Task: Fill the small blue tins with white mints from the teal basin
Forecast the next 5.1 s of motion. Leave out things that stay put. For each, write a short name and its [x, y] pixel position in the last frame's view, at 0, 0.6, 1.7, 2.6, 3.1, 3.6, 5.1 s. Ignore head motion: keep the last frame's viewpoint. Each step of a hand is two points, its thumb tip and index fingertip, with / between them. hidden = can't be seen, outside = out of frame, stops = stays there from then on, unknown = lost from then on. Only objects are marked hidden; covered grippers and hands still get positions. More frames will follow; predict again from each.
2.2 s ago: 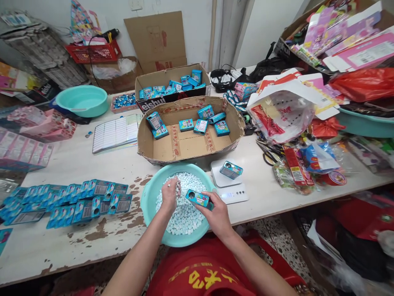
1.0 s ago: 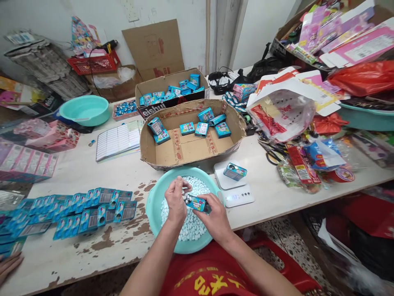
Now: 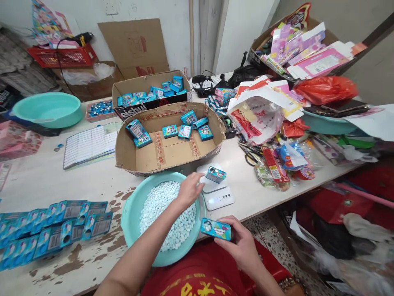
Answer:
small blue tin: [216, 229] [216, 180] [215, 178] hidden hidden hidden [213, 177]
small blue tin: [215, 174] [114, 197] [106, 215] [109, 219] hidden hidden hidden
bunch of small blue tins: [58, 232] [58, 232] [58, 232] [38, 244] [37, 245] [35, 247] [39, 238]
left hand: [202, 182]/[205, 175] [121, 199]/[106, 193] [149, 205]/[151, 204] [119, 213]/[90, 243] [87, 231]/[52, 265] [84, 234]/[43, 272] [160, 192]/[163, 198]
right hand: [215, 235]/[217, 222] [214, 181]/[221, 176] [232, 201]/[235, 197] [124, 208]/[102, 190] [95, 228]/[74, 202] [83, 226]/[66, 209] [211, 178]/[216, 174]

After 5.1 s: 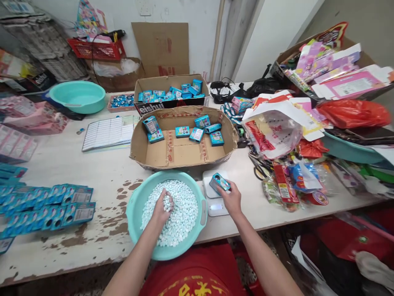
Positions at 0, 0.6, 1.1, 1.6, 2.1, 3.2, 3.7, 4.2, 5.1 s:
small blue tin: [220, 184] [182, 205] [188, 201] [221, 186] [220, 182] stops
small blue tin: [196, 135] [196, 135] [196, 135] [196, 135] hidden [190, 221] [180, 215] [181, 212] [186, 212]
left hand: [167, 189]/[168, 196] [163, 177]/[164, 186] [167, 196]/[166, 194] [194, 144]/[190, 137] unknown
right hand: [219, 185]/[223, 182] [180, 209]/[179, 199] [185, 205]/[187, 194] [220, 186]/[223, 182] [244, 174]/[247, 165] [184, 222]/[191, 214] [174, 218]/[176, 210] [176, 217]/[179, 208] [180, 217]/[183, 209]

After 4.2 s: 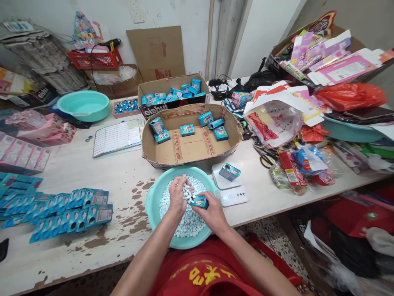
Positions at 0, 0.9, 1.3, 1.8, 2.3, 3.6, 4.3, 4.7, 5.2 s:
small blue tin: [230, 172] [230, 172] [230, 172] [230, 172] [230, 172] [230, 172] [230, 172] [229, 170] [218, 163]
small blue tin: [198, 201] [203, 200] [202, 203] [203, 199] [206, 198] [198, 199] [207, 208] [259, 202] [240, 169]
left hand: [186, 176]/[186, 182] [192, 176]/[193, 185] [192, 175]/[194, 181] [185, 184]/[187, 185] [196, 196]/[194, 197] [184, 172]/[185, 182] [186, 175]/[185, 183] [226, 171]/[225, 168] [216, 167]/[214, 167]
right hand: [195, 205]/[197, 197] [199, 205]/[201, 197] [197, 204]/[199, 195] [199, 204]/[204, 194] [202, 201]/[206, 193] [194, 203]/[196, 194] [205, 215]/[208, 202] [258, 204]/[260, 199] [240, 168]/[243, 166]

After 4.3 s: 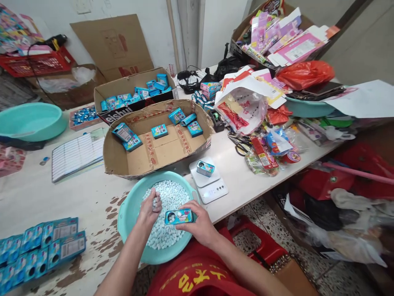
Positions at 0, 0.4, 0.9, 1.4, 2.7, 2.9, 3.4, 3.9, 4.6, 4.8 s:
small blue tin: [205, 169] [204, 168] [190, 164] [197, 202] [138, 204] [91, 205] [97, 214] stops
small blue tin: [179, 217] [231, 198] [214, 164] [208, 166] [208, 166] [208, 166] [207, 166] [181, 194] [169, 204] [173, 198]
left hand: [156, 185]/[157, 193] [199, 170]/[199, 167] [187, 170]/[186, 170] [175, 186]/[183, 194] [134, 207]/[129, 198] [96, 204]/[83, 207] [126, 201]/[124, 199] [162, 192]/[163, 201] [142, 186]/[146, 194] [158, 191]/[159, 187]
right hand: [175, 227]/[178, 211] [229, 200]/[232, 194] [212, 165]/[216, 161] [194, 209]/[198, 204] [167, 212]/[170, 194] [206, 186]/[212, 178] [208, 167]/[214, 162] [183, 199]/[187, 189] [172, 209]/[173, 199] [176, 204]/[177, 194]

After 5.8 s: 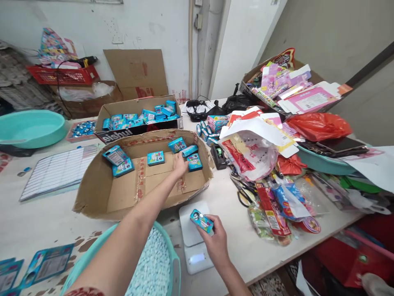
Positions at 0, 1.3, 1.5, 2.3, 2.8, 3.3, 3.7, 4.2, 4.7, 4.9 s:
small blue tin: [189, 151] outside outside outside outside outside outside outside outside [135, 293]
left hand: [187, 161]/[183, 152] [158, 287]/[159, 284] [142, 281]/[140, 286] unknown
right hand: [200, 226]/[204, 219] outside outside outside/[149, 267] outside/[140, 284] outside/[137, 287] outside/[136, 294] outside outside/[149, 279] outside/[142, 278]

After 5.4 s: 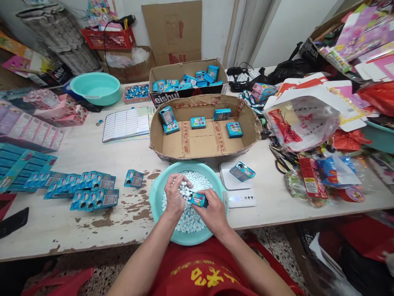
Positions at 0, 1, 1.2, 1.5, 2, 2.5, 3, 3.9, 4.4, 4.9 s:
small blue tin: [242, 172] [242, 172] [242, 172] [242, 172] [242, 172] [242, 172] [244, 171] [242, 167] [192, 178] [138, 191]
small blue tin: [197, 200] [203, 199] [203, 199] [206, 202] [210, 200] [260, 209] [284, 212] [269, 199] [243, 174] [242, 173]
left hand: [182, 176]/[181, 180] [188, 170]/[190, 181] [190, 170]/[193, 183] [198, 174]/[199, 188] [186, 173]/[187, 177] [241, 164]/[236, 168] [243, 165]/[240, 164] [235, 171]/[234, 171] unknown
right hand: [196, 204]/[196, 195] [200, 202]/[203, 195] [201, 202]/[204, 194] [203, 204]/[205, 195] [210, 205]/[214, 195] [259, 210]/[263, 204] [284, 210]/[289, 208] [269, 196]/[273, 194] [248, 177]/[254, 171] [270, 193]/[271, 192]

